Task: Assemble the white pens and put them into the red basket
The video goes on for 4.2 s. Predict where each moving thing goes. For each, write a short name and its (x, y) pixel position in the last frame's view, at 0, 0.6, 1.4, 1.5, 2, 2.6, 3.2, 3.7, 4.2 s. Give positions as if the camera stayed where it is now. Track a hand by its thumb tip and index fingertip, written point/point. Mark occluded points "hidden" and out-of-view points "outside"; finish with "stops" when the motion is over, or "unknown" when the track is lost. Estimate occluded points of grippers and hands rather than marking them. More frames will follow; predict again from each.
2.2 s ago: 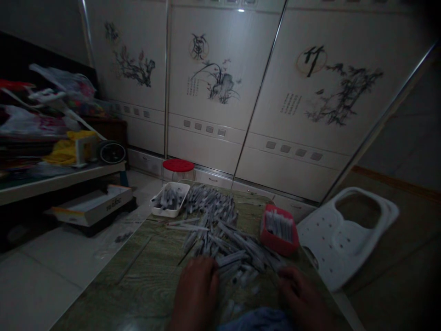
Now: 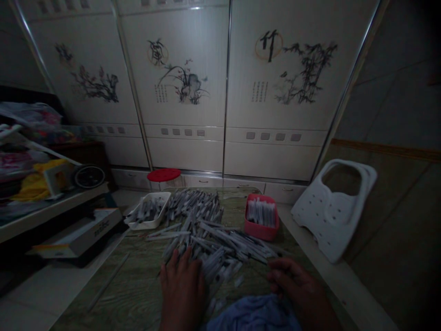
translucent white pen barrel: hidden (206, 261) (219, 272) (225, 276) (224, 286) (222, 290) (225, 282) (200, 266) (192, 266)
thin dark ink refill: (260, 261) (262, 263) (263, 269) (262, 275) (256, 273) (251, 277) hidden hidden hidden
left hand: (195, 274)/(201, 266) (202, 263)/(201, 261) (219, 278)/(227, 265) (223, 284)/(232, 268) (228, 294)/(237, 272) (230, 295)/(240, 276) (230, 288)/(232, 274) (203, 266)/(203, 269) (196, 264)/(196, 267)
right hand: (270, 269)/(269, 267) (276, 264)/(273, 263) (297, 258)/(289, 254) (297, 259)/(289, 254) (288, 263)/(281, 253) (273, 262)/(277, 255) (245, 286)/(236, 276) (238, 298)/(229, 295) (240, 292)/(231, 293)

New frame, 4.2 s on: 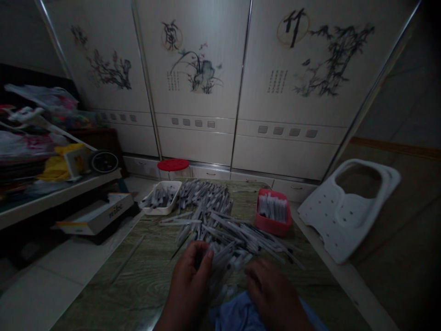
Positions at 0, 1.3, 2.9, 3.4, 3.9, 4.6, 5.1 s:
translucent white pen barrel: (209, 252) hidden (209, 251) (220, 254) (239, 266) (246, 271) (247, 273)
right hand: (253, 280)/(244, 281) (245, 262)/(240, 260) (298, 265)/(292, 269) (293, 273)/(289, 275) (269, 262)/(267, 262) (258, 270)/(255, 271) (257, 271)/(254, 271)

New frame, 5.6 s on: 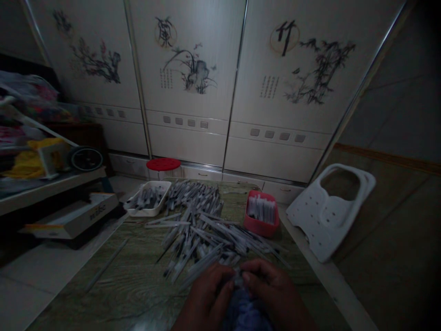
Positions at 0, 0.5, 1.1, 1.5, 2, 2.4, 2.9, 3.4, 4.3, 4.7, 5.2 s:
left hand: (234, 285)/(239, 282) (234, 289)/(241, 287) (236, 287)/(241, 288) (236, 287)/(242, 287) (234, 286)/(239, 287) (236, 290)/(241, 290) (237, 290)/(243, 289) (238, 294)/(244, 295) (235, 291)/(241, 297) (235, 290)/(240, 293) (235, 295)/(241, 294)
right hand: (244, 275)/(241, 274) (244, 272)/(246, 284) (247, 272)/(241, 273) (246, 275)/(243, 280) (247, 275)/(241, 277) (249, 270)/(251, 291) (247, 275)/(252, 295) (245, 276)/(248, 293) (248, 282)/(249, 296) (245, 275)/(250, 292) (243, 277)/(246, 294)

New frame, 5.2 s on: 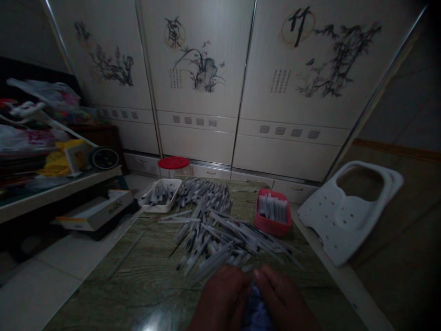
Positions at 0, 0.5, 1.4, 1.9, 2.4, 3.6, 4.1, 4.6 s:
translucent white pen barrel: (252, 278) (251, 278) (270, 274) (270, 273) (267, 267) (234, 273) stops
left hand: (247, 292)/(253, 292) (249, 290)/(253, 289) (235, 279)/(243, 277) (239, 283)/(245, 288) (242, 266)/(244, 266) (222, 251)/(225, 250) stops
right hand: (255, 275)/(259, 293) (254, 274)/(259, 295) (300, 260)/(311, 281) (293, 260)/(301, 281) (294, 261)/(298, 281) unknown

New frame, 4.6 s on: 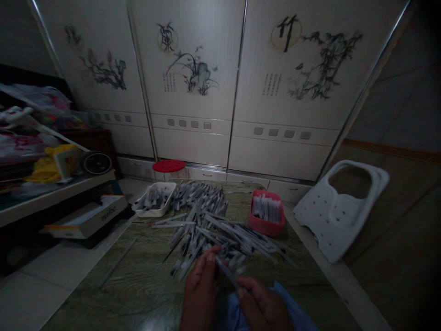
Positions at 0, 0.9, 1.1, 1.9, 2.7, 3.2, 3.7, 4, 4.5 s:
translucent white pen barrel: (228, 274) (272, 225) (275, 215) hidden hidden hidden hidden hidden hidden
left hand: (215, 253)/(219, 251) (184, 239)/(185, 236) (180, 239)/(181, 236) (170, 239)/(173, 237) (165, 241)/(167, 238) (163, 241)/(164, 239) (173, 243)/(174, 242) (187, 253)/(191, 251) (197, 263)/(205, 259)
right hand: (238, 286)/(228, 288) (277, 241)/(274, 234) (281, 226)/(277, 222) (292, 234)/(289, 234) (262, 254)/(258, 253) (236, 246)/(230, 246) (238, 246)/(236, 249) (249, 252)/(248, 255) (269, 258)/(272, 265)

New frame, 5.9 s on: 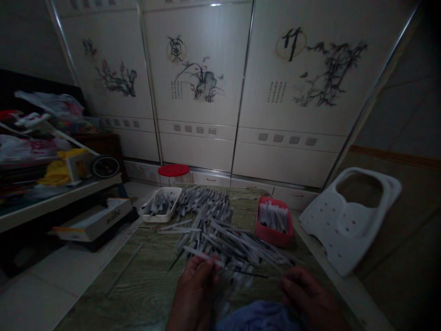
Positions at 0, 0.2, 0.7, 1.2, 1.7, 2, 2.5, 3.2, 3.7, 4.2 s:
translucent white pen barrel: (204, 257) (203, 258) (210, 262) (224, 272) (201, 265) (199, 265) (197, 266) stops
left hand: (214, 258)/(210, 258) (215, 260)/(211, 261) (224, 264)/(217, 265) (236, 273)/(227, 272) (213, 266)/(209, 263) (208, 266)/(204, 261) (207, 266)/(202, 261) stops
right hand: (281, 278)/(283, 288) (280, 278)/(281, 288) (276, 278)/(277, 287) (255, 290)/(248, 273) (261, 283)/(253, 272) (266, 278)/(259, 274) (257, 282)/(249, 279) (271, 274)/(263, 269) (304, 273)/(299, 271) (304, 275)/(300, 273)

